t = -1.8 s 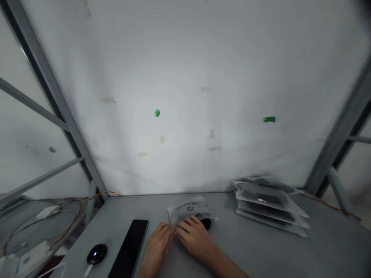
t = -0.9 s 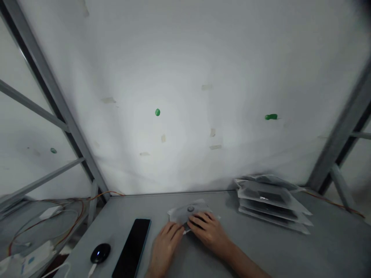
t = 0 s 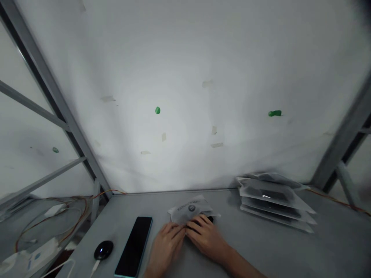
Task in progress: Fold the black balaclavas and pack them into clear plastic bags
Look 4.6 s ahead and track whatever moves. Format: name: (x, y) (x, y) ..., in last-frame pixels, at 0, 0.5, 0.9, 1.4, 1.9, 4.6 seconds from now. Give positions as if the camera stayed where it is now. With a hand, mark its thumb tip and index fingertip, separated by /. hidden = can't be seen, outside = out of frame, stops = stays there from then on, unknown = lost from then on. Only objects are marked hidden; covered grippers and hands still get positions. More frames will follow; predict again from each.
clear plastic bag: (192, 212) (192, 214) (194, 215) (188, 213) (199, 213) (231, 268)
left hand: (182, 235)/(189, 231) (177, 232)/(182, 227) (171, 227)/(176, 223) (214, 228)/(218, 225) (175, 225)/(180, 219) unknown
right hand: (188, 233)/(185, 232) (206, 222)/(201, 222) (223, 219)/(217, 217) (218, 228)/(211, 228) (227, 219)/(220, 221) (226, 216)/(214, 200)

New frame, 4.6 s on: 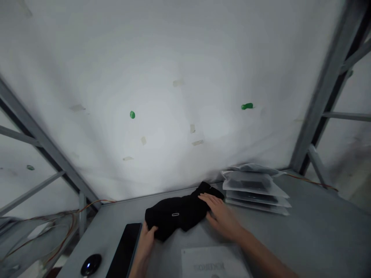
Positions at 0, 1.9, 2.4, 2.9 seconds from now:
black balaclava with white logos: (181, 212) (194, 212) (187, 212) (187, 212)
clear plastic bag: (252, 183) (252, 183) (247, 181) (183, 220)
right hand: (209, 213)/(198, 199) (195, 202)/(193, 189) (242, 186)/(233, 180) (212, 221)/(221, 231)

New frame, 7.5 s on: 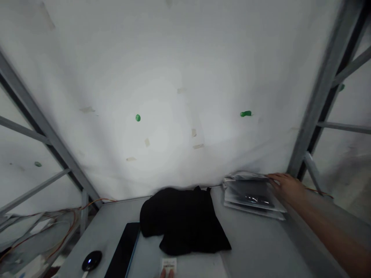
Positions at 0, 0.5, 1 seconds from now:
clear plastic bag: (249, 178) (213, 202) (162, 238)
right hand: (270, 177)/(265, 175) (206, 234)/(204, 238) (186, 235)/(192, 248)

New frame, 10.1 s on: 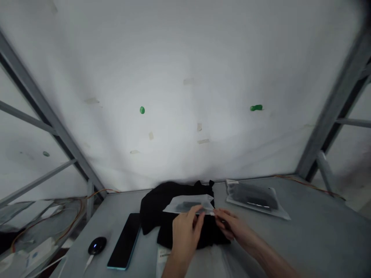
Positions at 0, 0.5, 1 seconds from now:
clear plastic bag: (189, 205) (200, 208) (199, 219)
left hand: (204, 215)/(205, 209) (183, 217)/(186, 216) (200, 235)/(201, 224)
right hand: (213, 208)/(218, 220) (221, 212)/(229, 226) (219, 229)/(215, 237)

